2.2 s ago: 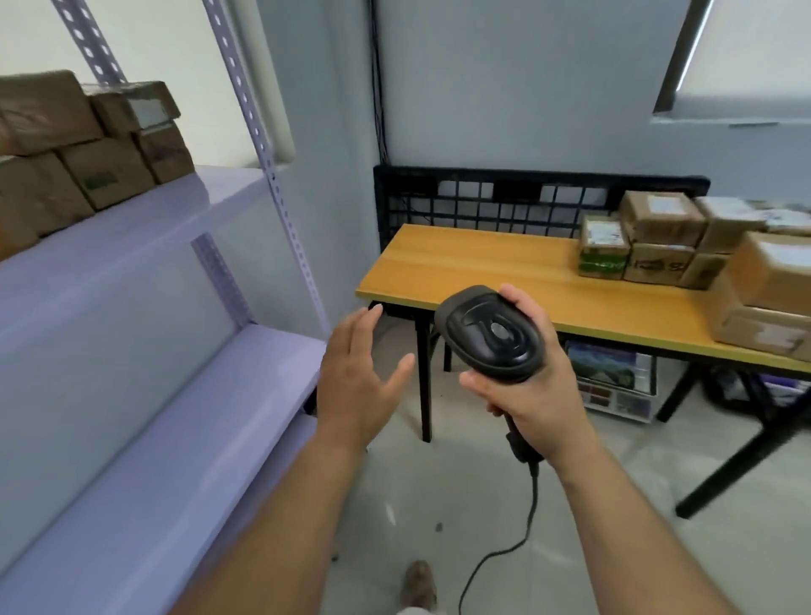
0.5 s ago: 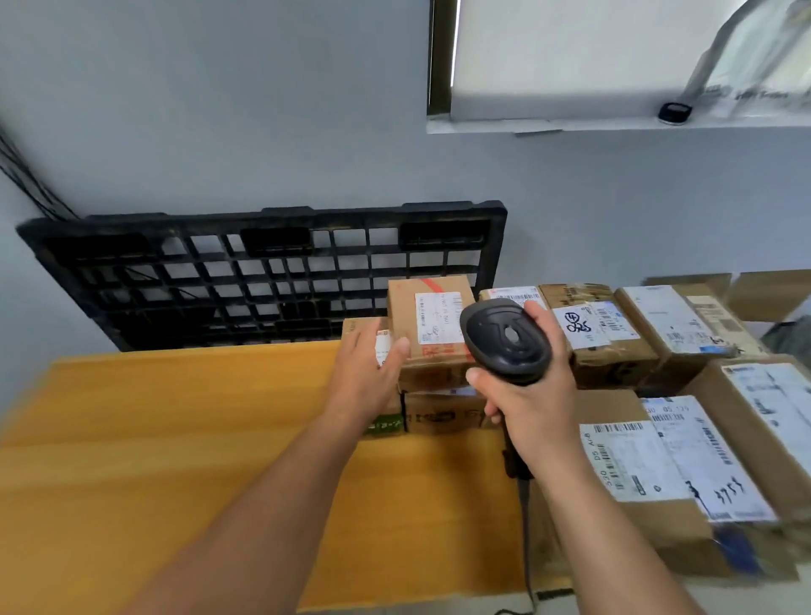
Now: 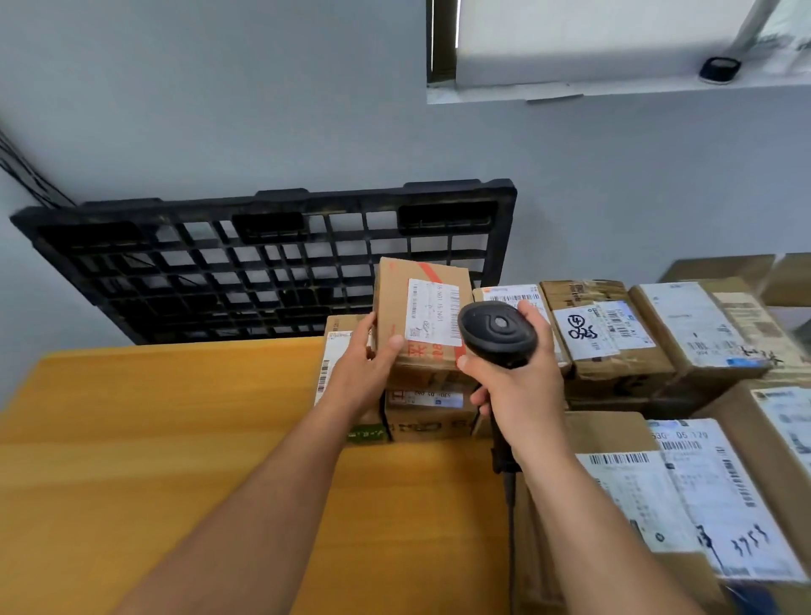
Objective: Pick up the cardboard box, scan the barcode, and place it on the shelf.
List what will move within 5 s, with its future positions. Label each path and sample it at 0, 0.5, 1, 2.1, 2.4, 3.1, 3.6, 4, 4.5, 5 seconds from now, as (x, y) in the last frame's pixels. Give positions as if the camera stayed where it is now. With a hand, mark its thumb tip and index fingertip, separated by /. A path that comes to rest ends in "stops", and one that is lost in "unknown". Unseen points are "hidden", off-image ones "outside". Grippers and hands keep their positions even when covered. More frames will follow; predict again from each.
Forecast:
black barcode scanner: (498, 339) (464, 347) (234, 495) outside outside hidden hidden hidden hidden hidden
cardboard box with red stripe: (422, 317) (369, 311) (173, 366) outside outside outside hidden hidden hidden outside
left hand: (401, 333)/(378, 306) (327, 344)/(307, 292) (63, 381)/(57, 339) outside outside unknown
right hand: (458, 357)/(513, 296) (424, 385)/(469, 298) (192, 582)/(232, 404) outside outside unknown

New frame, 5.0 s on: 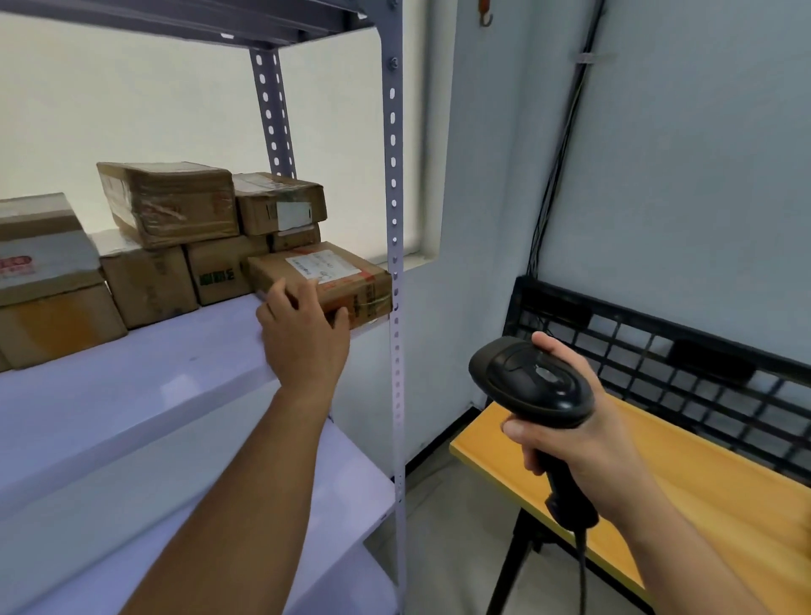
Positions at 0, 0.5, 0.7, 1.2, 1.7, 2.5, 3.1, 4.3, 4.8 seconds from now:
black barcode scanner: (533, 385) (567, 409) (618, 433) outside outside outside outside outside outside
cardboard box with red stripe: (323, 283) (332, 284) (362, 300) stops
cardboard box with green tape: outside outside outside outside outside outside outside outside (810, 417)
left hand: (341, 307)/(307, 283) (377, 315)/(332, 275) (452, 365)/(418, 324) (728, 514)/(664, 452) outside outside outside outside/(777, 407) (789, 486)/(711, 378)
right hand: (506, 441)/(529, 337) (540, 463)/(558, 362) (589, 488)/(607, 382) outside outside outside outside outside outside

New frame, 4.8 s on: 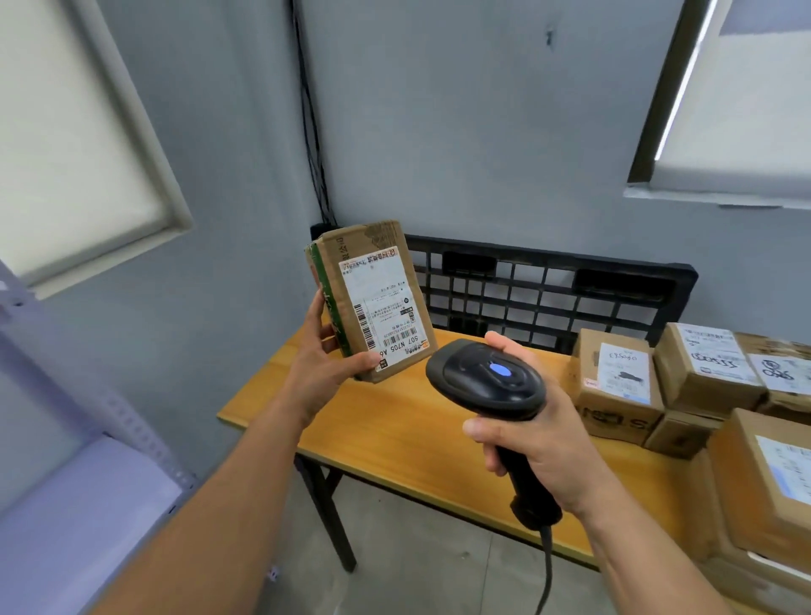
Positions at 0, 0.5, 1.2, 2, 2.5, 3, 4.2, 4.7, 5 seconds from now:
black barcode scanner: (489, 383) (325, 360) (7, 361) (11, 344) (71, 342) (263, 381) (666, 353) (699, 320) (708, 325)
cardboard box with green tape: (373, 301) (206, 292) outside outside outside outside stops
left hand: (377, 361)/(326, 288) (214, 359)/(139, 290) outside outside outside (189, 398)/(150, 358) (571, 363)/(551, 339) (584, 357)/(574, 360) (605, 345)/(592, 342)
right hand: (462, 435)/(481, 333) (298, 422)/(325, 305) outside outside/(3, 289) (45, 414)/(58, 290) (238, 448)/(256, 325) (637, 386)/(672, 313) (670, 341)/(706, 289) (681, 340)/(715, 303)

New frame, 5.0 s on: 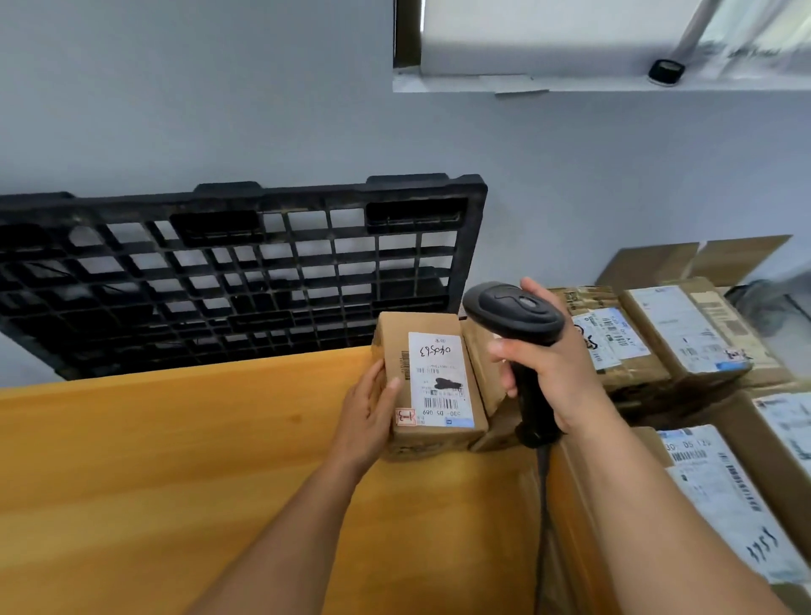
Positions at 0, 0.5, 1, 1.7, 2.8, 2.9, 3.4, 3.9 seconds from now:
black barcode scanner: (516, 320) (502, 322) (469, 427) outside hidden hidden hidden hidden
cardboard box with black lettering: (428, 383) (423, 386) (334, 357) (187, 503) hidden hidden hidden hidden
left hand: (404, 372)/(391, 352) (407, 402)/(368, 343) (332, 418)/(259, 331) outside/(23, 522) unknown
right hand: (489, 353)/(518, 279) (474, 358)/(500, 281) (430, 494)/(463, 349) outside unknown

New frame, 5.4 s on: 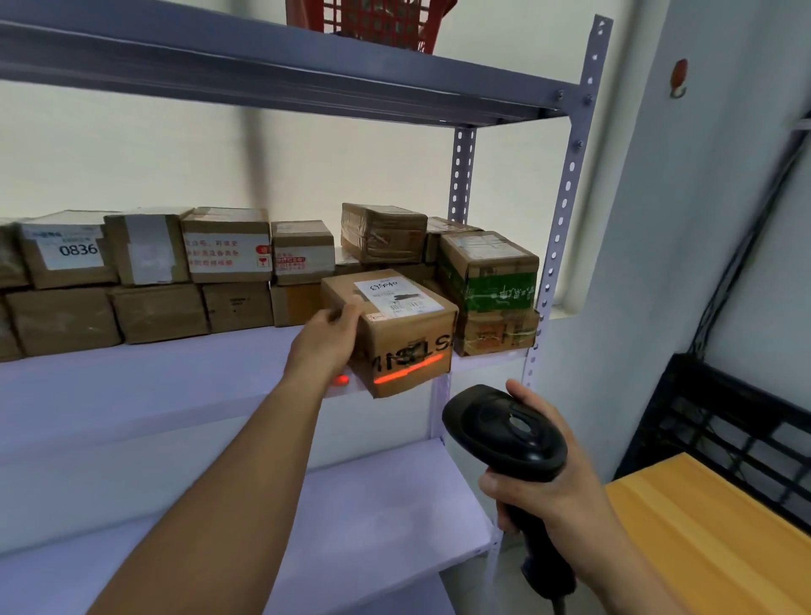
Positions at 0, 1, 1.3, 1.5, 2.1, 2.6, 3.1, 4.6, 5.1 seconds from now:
black barcode scanner: (507, 437) (568, 462) (699, 555) outside hidden hidden hidden hidden hidden
cardboard box with black lettering: (390, 330) (413, 311) (420, 316) stops
left hand: (354, 290)/(347, 309) (417, 329)/(360, 283) (463, 388)/(407, 337) (591, 503)/(530, 437) outside unknown
right hand: (481, 497)/(498, 388) (535, 519)/(567, 410) outside/(686, 483) outside unknown

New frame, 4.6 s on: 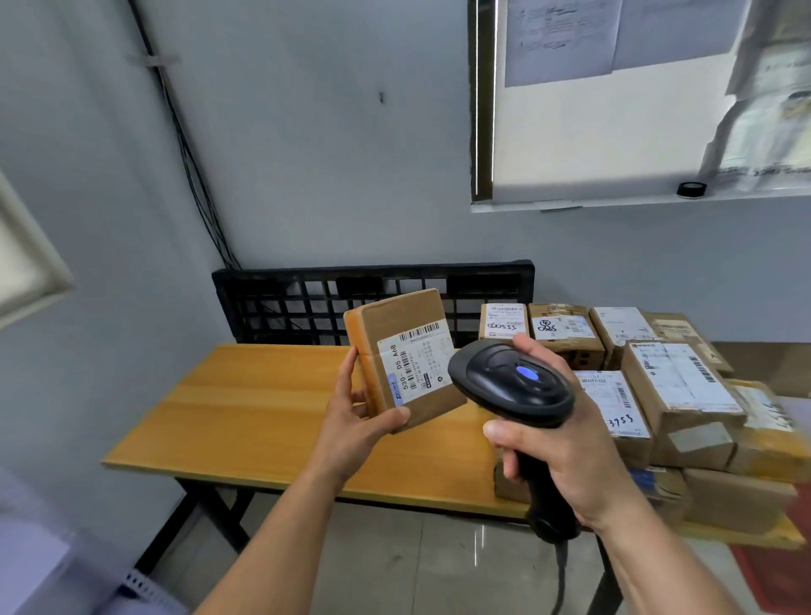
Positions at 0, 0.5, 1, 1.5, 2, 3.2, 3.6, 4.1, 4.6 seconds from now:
black barcode scanner: (513, 387) (341, 373) outside outside outside outside (12, 481) (325, 434) (522, 429)
cardboard box with orange tape: (405, 359) (240, 360) outside outside outside outside outside hidden hidden
left hand: (406, 413)/(356, 344) (252, 408)/(199, 358) outside outside outside outside outside (268, 470)/(221, 428) (440, 452)/(404, 405)
right hand: (480, 436)/(509, 338) (313, 431)/(344, 320) outside outside outside outside outside/(16, 419) (299, 501)/(321, 376) (500, 480)/(521, 382)

